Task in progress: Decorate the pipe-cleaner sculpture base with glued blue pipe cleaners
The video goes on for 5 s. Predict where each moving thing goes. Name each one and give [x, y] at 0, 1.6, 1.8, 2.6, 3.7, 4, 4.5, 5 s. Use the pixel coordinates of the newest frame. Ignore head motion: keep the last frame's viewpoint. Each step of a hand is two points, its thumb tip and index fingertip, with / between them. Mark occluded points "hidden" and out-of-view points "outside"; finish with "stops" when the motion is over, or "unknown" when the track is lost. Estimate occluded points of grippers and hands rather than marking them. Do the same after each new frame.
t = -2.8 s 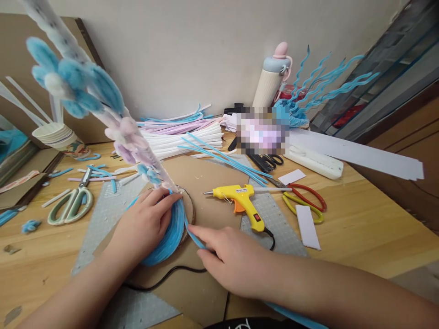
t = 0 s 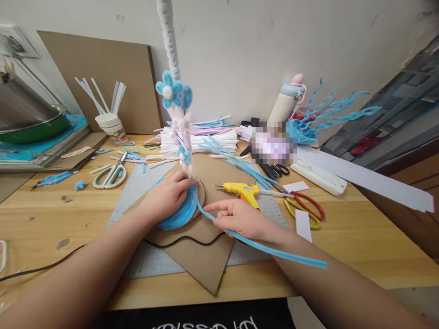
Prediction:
blue pipe cleaner: [237, 236] [200, 248] [204, 250] [208, 253] [207, 265] [206, 265] [206, 246] [256, 254]
scissors with red and yellow handles: [296, 202] [290, 200] [300, 196] [323, 203] [253, 257] [248, 253] [269, 230] [272, 212]
left hand: [185, 187]/[199, 182] [210, 210]/[207, 216] [210, 207]/[208, 215] [217, 211]/[212, 220] [227, 224]/[214, 235] [226, 224]/[212, 236] [212, 195]/[208, 200] [237, 203]/[233, 202]
right hand: [217, 225]/[202, 211] [297, 207]/[301, 206] [305, 203]/[309, 199] [311, 197]/[305, 208] [239, 246]/[248, 274] [226, 236]/[235, 266] [260, 226]/[260, 251] [249, 220]/[256, 220]

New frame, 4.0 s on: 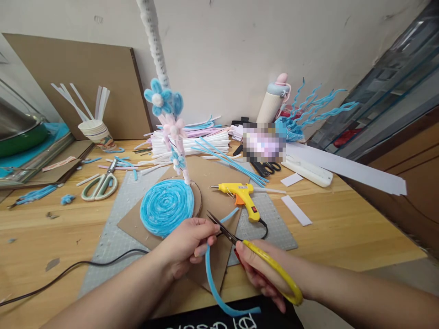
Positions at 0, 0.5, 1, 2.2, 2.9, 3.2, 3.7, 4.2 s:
blue pipe cleaner: [209, 270] [207, 251] [256, 253] [246, 259] [226, 223] [227, 216] [227, 244] [206, 216]
scissors with red and yellow handles: [248, 252] [266, 229] [269, 211] [243, 220] [241, 219] [250, 211] [238, 230] [284, 222]
left hand: [225, 226]/[212, 240] [210, 199]/[205, 205] [234, 204]/[230, 203] [224, 209]/[223, 215] [209, 196]/[205, 199] [205, 197]/[202, 201] [230, 250]/[230, 269] [211, 215]/[214, 228]
right hand: [226, 238]/[237, 266] [258, 226]/[259, 250] [246, 220]/[254, 219] [230, 241]/[230, 228] [224, 225]/[227, 225] [233, 217]/[236, 217] [223, 252]/[229, 239] [287, 218]/[277, 239]

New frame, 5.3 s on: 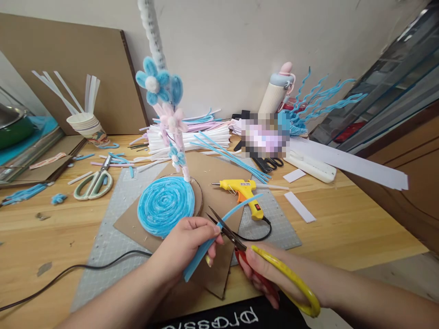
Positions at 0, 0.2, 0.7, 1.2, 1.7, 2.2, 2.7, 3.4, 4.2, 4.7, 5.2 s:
blue pipe cleaner: [214, 232] [214, 234] [213, 235] [192, 229] [210, 249] [204, 234] [202, 235] [205, 238] [205, 239] [207, 240] [204, 243]
scissors with red and yellow handles: [255, 257] [252, 255] [250, 254] [269, 244] [254, 279] [256, 205] [246, 206] [234, 207] [239, 208] [235, 206] [237, 209]
left hand: [223, 229]/[223, 244] [224, 230]/[223, 244] [223, 231]/[223, 244] [205, 205]/[206, 215] [219, 222]/[223, 232] [211, 209]/[214, 218] [210, 210]/[213, 218] [215, 216]/[222, 218] [224, 221]/[223, 225] [225, 222]/[227, 231] [223, 222]/[218, 225]
right hand: [244, 249]/[252, 278] [241, 243]/[249, 277] [232, 240]/[249, 276] [257, 246]/[289, 274] [244, 297]/[277, 298] [236, 216]/[243, 215] [221, 221]/[234, 216] [212, 219]/[224, 211] [217, 215]/[228, 212] [213, 216]/[219, 216] [212, 221]/[218, 210]

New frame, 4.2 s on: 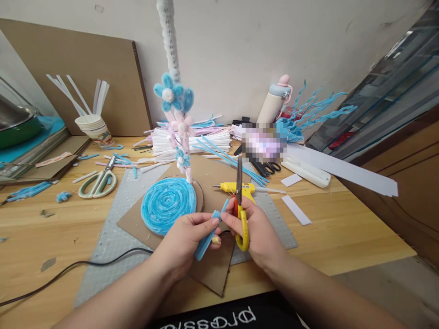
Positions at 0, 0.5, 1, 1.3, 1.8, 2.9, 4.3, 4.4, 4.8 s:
blue pipe cleaner: [207, 237] [209, 237] [207, 240] [215, 221] [215, 202] [228, 213] [218, 219] [219, 221] [209, 233]
scissors with red and yellow handles: [239, 208] [236, 206] [238, 209] [249, 196] [243, 199] [248, 195] [249, 194] [249, 198] [239, 210]
left hand: [225, 220]/[224, 224] [226, 220]/[228, 230] [225, 221]/[220, 224] [223, 218]/[223, 223] [222, 216]/[223, 221] [233, 240]/[231, 225] [225, 224]/[217, 237] [228, 226]/[218, 241] [225, 220]/[219, 230]
right hand: [219, 214]/[229, 212] [216, 215]/[220, 215] [214, 219]/[220, 210] [224, 202]/[233, 200] [229, 201]/[229, 204] [228, 199]/[229, 196] [227, 200]/[227, 197] [226, 201]/[228, 198] [219, 208]/[223, 209]

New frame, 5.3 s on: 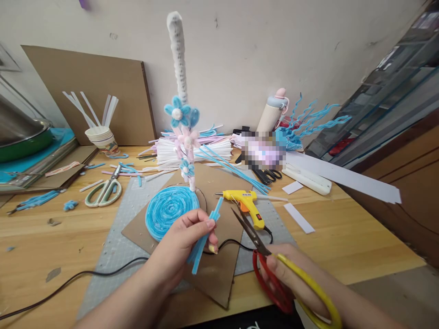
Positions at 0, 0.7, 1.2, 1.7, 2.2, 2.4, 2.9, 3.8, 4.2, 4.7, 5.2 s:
blue pipe cleaner: [204, 238] [210, 247] [213, 254] [211, 254] [213, 254] [215, 250] [209, 226] [227, 237] [229, 241] [232, 251] [234, 249]
scissors with red and yellow handles: [272, 262] [267, 265] [264, 267] [262, 266] [258, 261] [258, 245] [244, 235] [239, 232] stops
left hand: [219, 222]/[208, 230] [226, 230]/[215, 238] [234, 239]/[220, 246] [233, 238]/[220, 246] [232, 238]/[221, 246] [226, 233]/[219, 243] [196, 230]/[206, 233] [222, 240]/[230, 243] [225, 244]/[230, 249] [231, 253]/[235, 258] [229, 251]/[232, 258]
right hand: [261, 258]/[269, 282] [250, 271]/[260, 276] [248, 270]/[254, 278] [248, 255]/[259, 283] [242, 248]/[261, 285] [241, 246]/[261, 262] [248, 241]/[248, 235] [339, 158]/[333, 167] [341, 174]/[345, 168] [346, 170]/[353, 167] [346, 164]/[332, 172]

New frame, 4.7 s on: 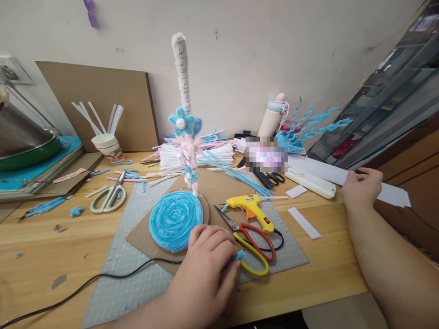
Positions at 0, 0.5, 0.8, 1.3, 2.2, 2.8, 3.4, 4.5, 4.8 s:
blue pipe cleaner: [237, 258] [239, 255] [238, 254] [242, 265] [236, 249] [244, 246] [229, 216] hidden hidden
left hand: [236, 260]/[240, 265] [234, 258]/[236, 265] [237, 256]/[232, 265] [243, 268]/[236, 280] [227, 251]/[225, 264] [235, 254]/[228, 270] [203, 217]/[206, 221] [183, 241]/[188, 239] [183, 241]/[189, 239]
right hand: [351, 172]/[357, 170] [350, 167]/[336, 175] [272, 225]/[268, 222] [248, 258]/[253, 264] [243, 252]/[242, 260] [251, 241]/[267, 251] [241, 215]/[247, 220] [227, 209]/[226, 213] [224, 211]/[224, 213]

